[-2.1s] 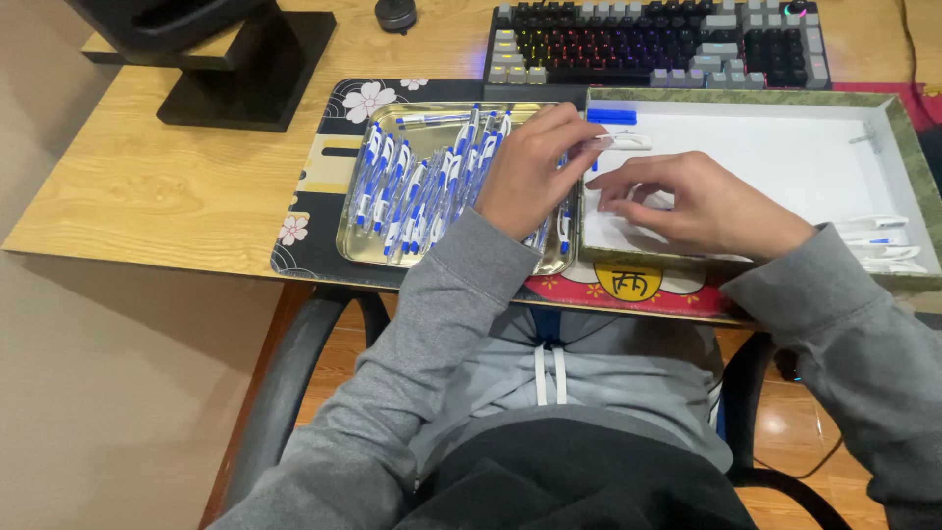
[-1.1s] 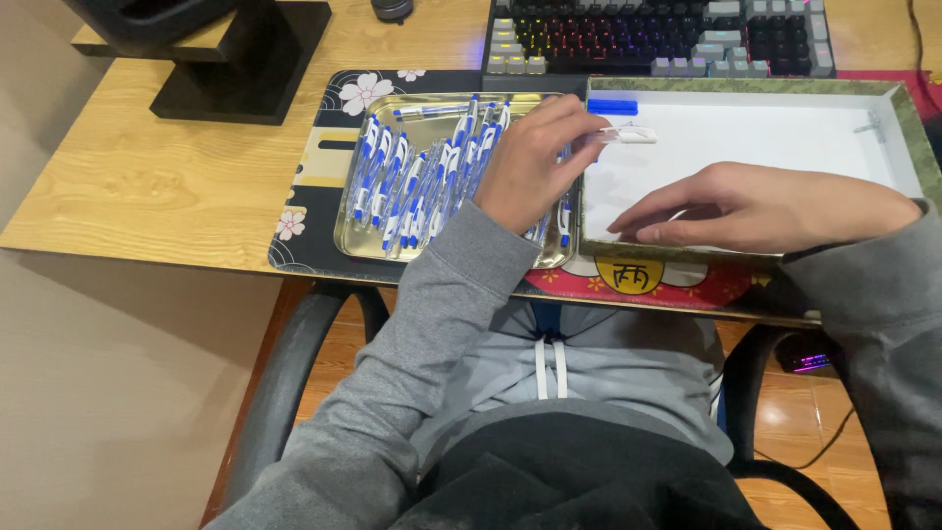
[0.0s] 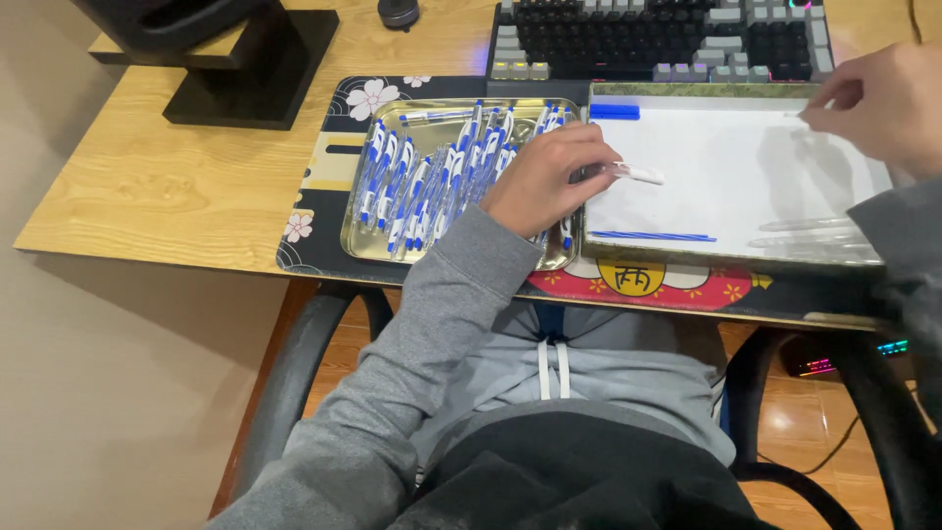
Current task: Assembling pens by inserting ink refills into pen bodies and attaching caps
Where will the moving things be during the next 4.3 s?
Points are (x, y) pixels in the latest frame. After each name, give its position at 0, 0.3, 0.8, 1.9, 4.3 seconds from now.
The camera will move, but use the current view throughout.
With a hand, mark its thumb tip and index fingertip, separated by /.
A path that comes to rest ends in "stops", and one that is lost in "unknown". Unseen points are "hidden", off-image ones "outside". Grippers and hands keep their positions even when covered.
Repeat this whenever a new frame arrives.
clear pen barrel with white clip: (621, 171) (622, 168) (613, 168) (824, 219) (838, 215)
small metal spring: (804, 115) hidden hidden (773, 156) (773, 156)
right hand: (804, 111)/(819, 109) (858, 100)/(871, 97) (825, 99)/(839, 92) (843, 230)/(842, 208) unknown

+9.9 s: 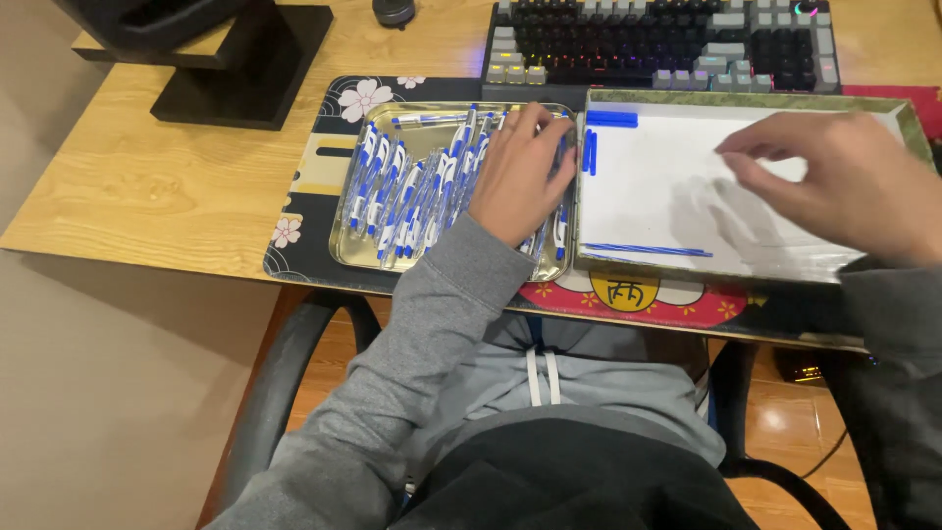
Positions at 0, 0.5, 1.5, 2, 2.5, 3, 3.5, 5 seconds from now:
small metal spring: (721, 153) (720, 171) (809, 184) (812, 159) hidden hidden hidden hidden
clear pen with blue and white clip: hidden hidden hidden (555, 155) (566, 145) (560, 114) (576, 96) (606, 120)
blue pen plunger: hidden hidden hidden hidden hidden (601, 73) (625, 58) (655, 84)
left hand: (571, 152)/(571, 127) (571, 155)/(572, 127) (567, 153)/(572, 140) (566, 151)/(573, 135) (571, 160)/(575, 113) (552, 131)/(569, 96) (574, 98)/(590, 82) (617, 121)/(636, 105)
right hand: (735, 163)/(727, 152) (733, 178)/(727, 171) (817, 188)/(814, 182) (824, 166)/(814, 163) (794, 116)/(778, 119) (647, 140)/(630, 145) (646, 149)/(626, 154) (644, 152)/(630, 174)

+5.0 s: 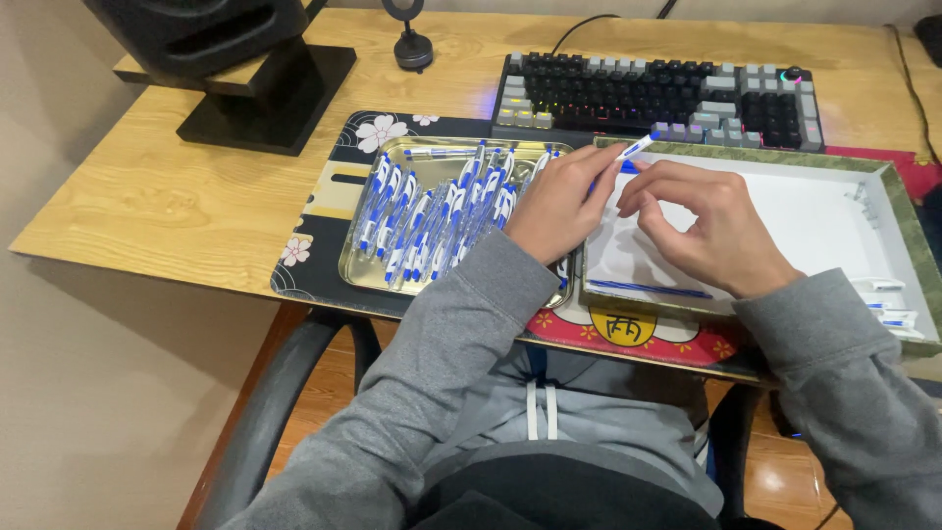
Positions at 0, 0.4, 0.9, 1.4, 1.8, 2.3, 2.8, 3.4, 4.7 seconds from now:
clear pen with blue and white clip: (608, 166) (606, 174) (614, 171) (621, 172) (619, 173) (619, 172) (640, 158) (641, 167) (634, 169)
blue pen plunger: (653, 137) (650, 147) (650, 148) (657, 152) (655, 155) (655, 155) (691, 138) hidden (699, 144)
left hand: (618, 168)/(635, 155) (604, 179)/(627, 154) (599, 187)/(626, 153) (603, 194)/(634, 154) (605, 189)/(632, 157) (611, 181)/(633, 154) (617, 175)/(650, 147) (634, 177)/(658, 153) (641, 180)/(662, 150)
right hand: (642, 197)/(629, 216) (631, 202)/(630, 225) (616, 222)/(634, 250) (619, 215)/(641, 246) (625, 208)/(655, 243) (627, 201)/(649, 240) (689, 147)/(658, 203) (697, 141)/(692, 209) (723, 115)/(684, 145)

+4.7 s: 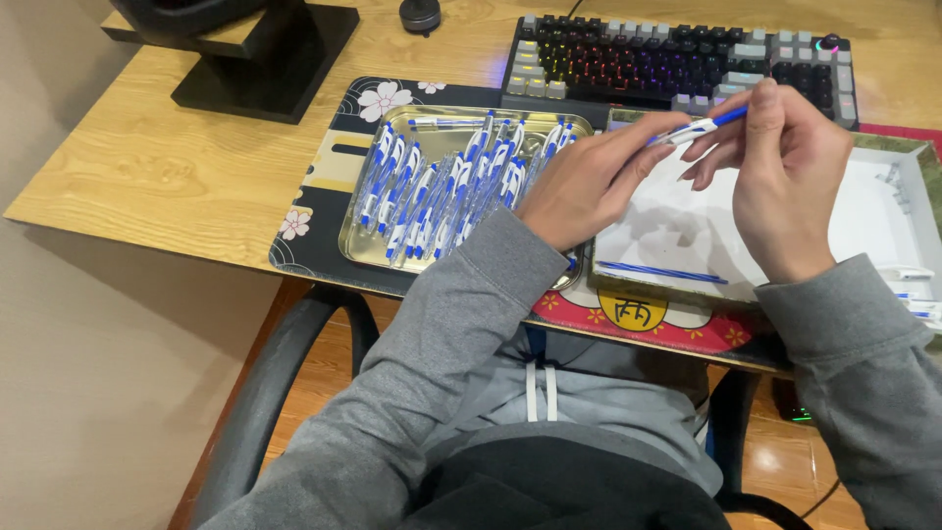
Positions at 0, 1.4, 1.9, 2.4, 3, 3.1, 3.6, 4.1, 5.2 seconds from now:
clear pen with blue and white clip: (658, 141) (642, 136) (629, 160) (630, 159) (629, 163) (629, 162) (627, 166) (625, 172) (624, 174)
blue pen plunger: (732, 115) (708, 116) (693, 139) (701, 141) (696, 144) stops
left hand: (665, 154)/(690, 121) (660, 147)/(682, 114) (664, 159)/(665, 154) (667, 161)/(676, 150) (669, 170)/(673, 155) (670, 170)/(672, 158) (669, 171)/(667, 165) (668, 174)/(666, 169) (668, 179)/(666, 175)
right hand: (763, 82)/(714, 116) (749, 89)/(721, 104) (717, 103)/(690, 124) (728, 98)/(701, 108) (719, 104)/(691, 114) (713, 108)/(683, 119) (711, 130)/(679, 126) (706, 134)/(678, 130) (702, 133)/(674, 134)

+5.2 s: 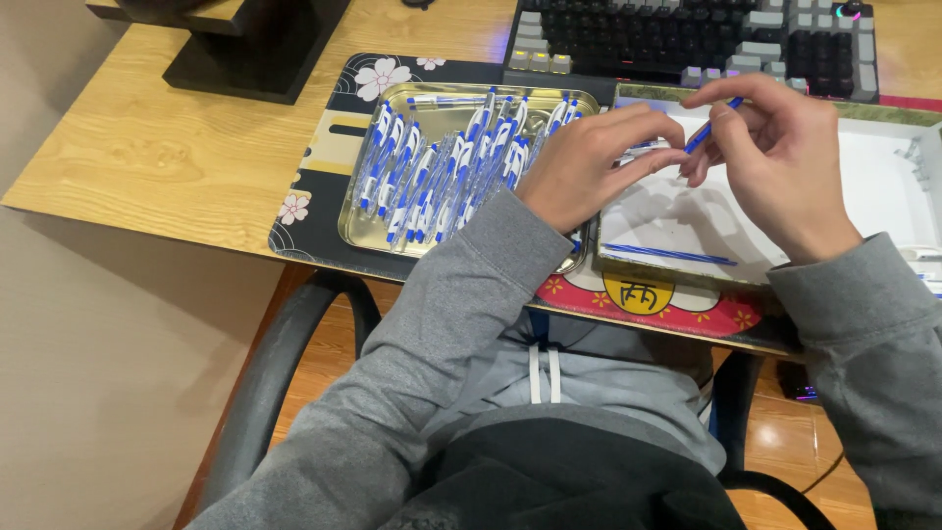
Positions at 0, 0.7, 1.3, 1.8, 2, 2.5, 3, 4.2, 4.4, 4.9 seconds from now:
clear pen with blue and white clip: (633, 152) (632, 151) (631, 153) (631, 155) (628, 157) (625, 163) (622, 157) (624, 148) (621, 149) (609, 134)
blue pen plunger: (711, 127) (710, 126) (710, 128) (711, 129) (712, 128) (711, 132) (714, 120) (711, 184) (672, 174) (657, 126)
left hand: (679, 157)/(676, 153) (679, 154)/(675, 151) (676, 156)/(674, 151) (678, 154)/(675, 151) (677, 156)/(675, 151) (679, 160)/(680, 151) (673, 146)/(673, 136) (672, 139)/(669, 135) (670, 133)/(668, 133) (651, 114)/(662, 101)
right hand: (716, 107)/(686, 109) (714, 105)/(685, 107) (716, 105)/(686, 109) (718, 109)/(686, 110) (718, 107)/(685, 109) (716, 108)/(684, 112) (710, 96)/(696, 114) (708, 195)/(704, 185) (670, 183)/(671, 174) (650, 137)/(666, 134)

